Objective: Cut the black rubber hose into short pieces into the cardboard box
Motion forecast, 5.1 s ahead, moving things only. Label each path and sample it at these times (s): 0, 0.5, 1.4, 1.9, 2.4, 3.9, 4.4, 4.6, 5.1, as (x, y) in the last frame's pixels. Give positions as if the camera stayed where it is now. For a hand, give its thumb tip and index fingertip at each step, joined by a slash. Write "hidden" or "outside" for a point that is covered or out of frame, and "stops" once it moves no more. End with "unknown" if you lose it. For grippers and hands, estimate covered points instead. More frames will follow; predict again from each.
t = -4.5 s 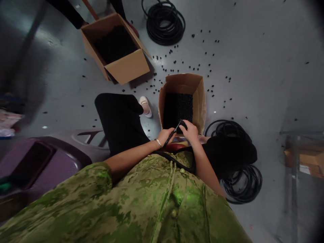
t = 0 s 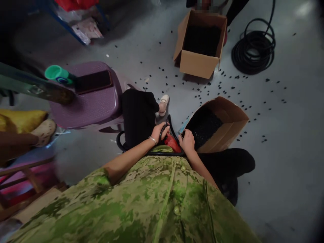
black-handled scissors: (163, 130) (169, 135) (163, 128) (167, 129) (164, 129) (177, 127) stops
black rubber hose: (177, 140) (179, 138) (175, 135) (177, 137) (180, 139) (204, 129) (196, 124) (198, 124) (195, 122)
open cardboard box with torn rim: (214, 126) (210, 123) (193, 108) stops
left hand: (170, 127)/(170, 126) (174, 135)/(174, 134) (169, 124)/(170, 122) (173, 125)/(173, 122) (170, 125)/(170, 123) (179, 132)/(178, 129) stops
right hand: (180, 136)/(184, 130) (178, 129)/(176, 126) (179, 138)/(178, 135) (176, 145)/(176, 140) (182, 144)/(180, 141) (207, 127)/(202, 128) (198, 124)/(195, 125) (200, 125)/(197, 125) (197, 123)/(194, 124)

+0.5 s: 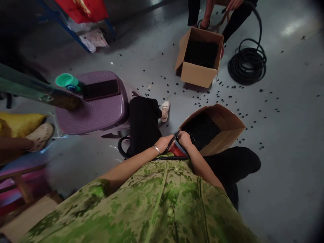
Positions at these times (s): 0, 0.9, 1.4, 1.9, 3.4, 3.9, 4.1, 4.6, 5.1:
black-handled scissors: (171, 142) (166, 135) (170, 136) (166, 135) (179, 134) stops
black rubber hose: (180, 144) (176, 141) (178, 144) (181, 145) (205, 136) (197, 131) (199, 131) (196, 129) (193, 131)
open cardboard box with torn rim: (211, 130) (194, 116) stops
left hand: (176, 142)/(176, 140) (171, 130)/(172, 129) (175, 132)/(176, 129) (172, 132)/(172, 129) (181, 138)/(180, 135) stops
right hand: (179, 136)/(177, 132) (180, 145)/(179, 141) (177, 151)/(177, 146) (183, 151)/(181, 147) (208, 135)/(203, 135) (199, 131)/(196, 132) (201, 132)/(198, 132) (198, 130)/(195, 131) (195, 133)/(192, 131)

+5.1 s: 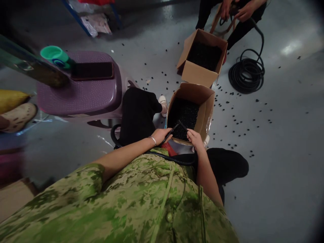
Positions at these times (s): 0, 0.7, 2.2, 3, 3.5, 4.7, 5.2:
black rubber hose: (187, 130) (184, 126) (181, 128) (181, 130) (180, 130) (172, 138) (168, 138)
right hand: (188, 132)/(185, 130) (184, 126)/(181, 123) (181, 129)/(178, 126) (180, 131)/(178, 128) (180, 131)/(178, 128) (169, 140)/(167, 135) (166, 140)/(163, 137)

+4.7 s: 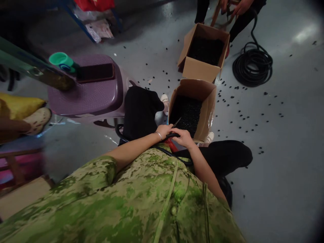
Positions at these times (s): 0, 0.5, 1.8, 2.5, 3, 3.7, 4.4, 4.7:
black rubber hose: (175, 135) (170, 135) (186, 123) stops
right hand: (172, 137)/(169, 132) (168, 137)/(165, 135) (187, 123)/(184, 122) stops

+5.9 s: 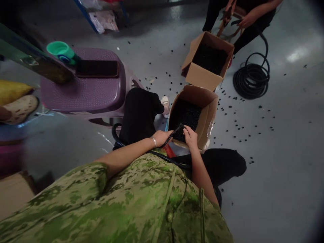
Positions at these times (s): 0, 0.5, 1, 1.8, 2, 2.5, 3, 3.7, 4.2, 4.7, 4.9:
black rubber hose: (184, 128) (182, 129) (182, 129) (181, 131) (182, 131) (180, 135) (186, 131) stops
right hand: (185, 129)/(182, 126) (181, 131)/(178, 128) (183, 130)/(181, 127) (181, 132)/(180, 129) (182, 131)/(181, 129) (179, 135)/(179, 133) (186, 130)/(185, 128) (186, 130)/(182, 128) stops

